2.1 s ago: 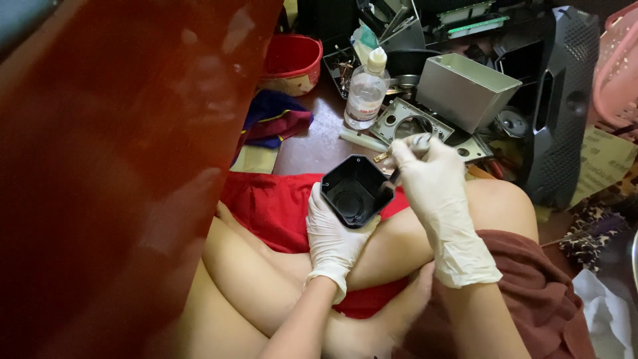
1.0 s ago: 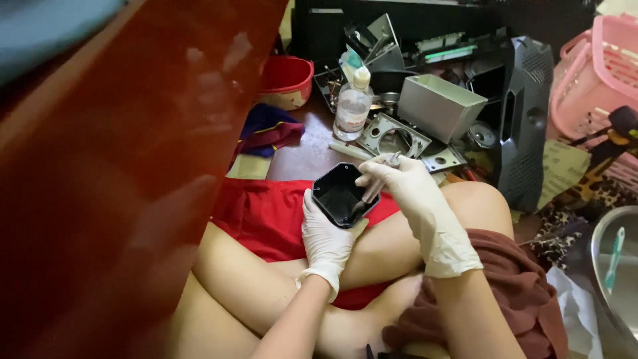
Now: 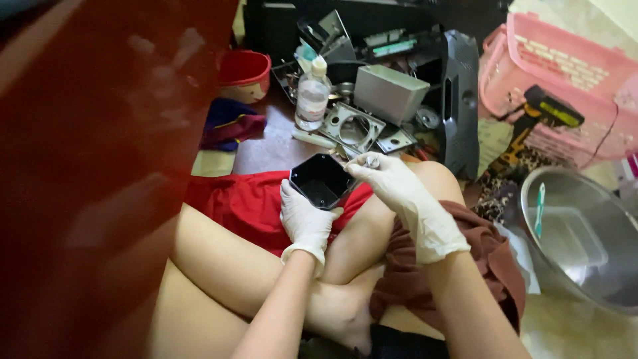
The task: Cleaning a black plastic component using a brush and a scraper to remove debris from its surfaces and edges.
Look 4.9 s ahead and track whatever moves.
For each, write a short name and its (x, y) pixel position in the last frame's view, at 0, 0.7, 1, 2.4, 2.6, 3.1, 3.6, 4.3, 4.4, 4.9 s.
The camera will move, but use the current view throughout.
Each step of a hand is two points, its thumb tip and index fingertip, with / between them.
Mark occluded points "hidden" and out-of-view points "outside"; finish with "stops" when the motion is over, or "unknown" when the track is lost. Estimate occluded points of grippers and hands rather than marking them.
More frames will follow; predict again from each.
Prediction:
black octagonal plastic container: (322, 182) (322, 187) (319, 191) (313, 186) (314, 185) (314, 183) (304, 207) (307, 204) stops
metal scraper with steel handle: (357, 176) (358, 175) (363, 176) (354, 172) (352, 171) (356, 178) (362, 192) (355, 186) stops
left hand: (340, 215)/(287, 180) (336, 223)/(287, 187) (326, 225)/(281, 188) (316, 221)/(276, 184) (317, 220)/(276, 183) (316, 216)/(276, 180) (300, 232)/(286, 170) (304, 226)/(291, 165) stops
right hand: (345, 171)/(345, 164) (350, 142)/(355, 163) (367, 133)/(365, 160) (374, 130)/(360, 156) (374, 134)/(360, 157) (385, 143)/(366, 164) (391, 147)/(375, 172) (383, 149)/(362, 169) (382, 147)/(360, 168) (373, 152)/(360, 165)

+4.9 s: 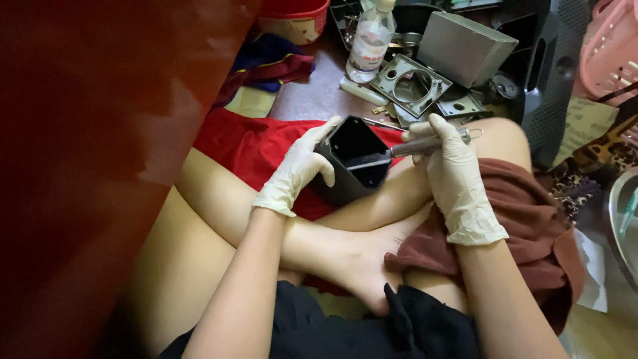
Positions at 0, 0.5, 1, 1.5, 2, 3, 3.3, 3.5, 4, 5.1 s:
metal scraper with steel handle: (405, 151) (411, 151) (409, 153) (409, 154) (408, 149) (402, 148) (402, 148) (401, 149) (405, 145) (425, 152)
left hand: (337, 185)/(342, 117) (339, 183)/(343, 117) (339, 181)/(344, 116) (339, 181)/(343, 117) (339, 180)/(342, 118) (337, 182)/(341, 118) (337, 183)/(342, 117) (340, 181)/(345, 115) (337, 183)/(343, 117) (337, 172)/(339, 115)
right hand: (439, 112)/(420, 126) (447, 112)/(427, 129) (445, 112)/(427, 129) (446, 112)/(427, 132) (444, 113)/(426, 130) (437, 114)/(414, 130) (438, 114)/(418, 130) (437, 112)/(416, 131) (445, 110)/(423, 127) (476, 109)/(450, 130)

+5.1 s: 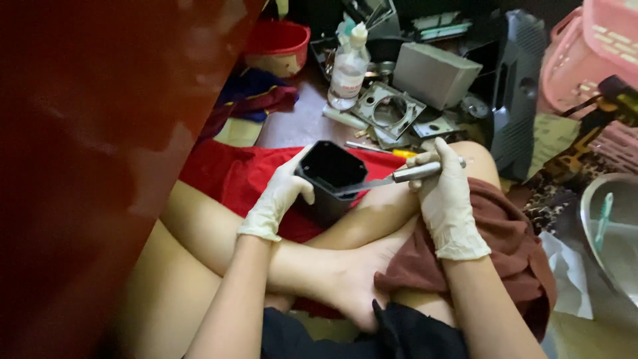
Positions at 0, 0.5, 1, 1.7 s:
black octagonal plastic container: (330, 179) (334, 180) (322, 189) (318, 170)
metal scraper with steel handle: (402, 177) (403, 178) (425, 146) (413, 146)
left hand: (321, 200)/(320, 145) (317, 194)/(321, 145) (312, 168)/(307, 164) (295, 144)/(294, 145)
right hand: (443, 136)/(422, 155) (444, 136)/(427, 157) (490, 142)/(459, 142) (458, 140)/(437, 142)

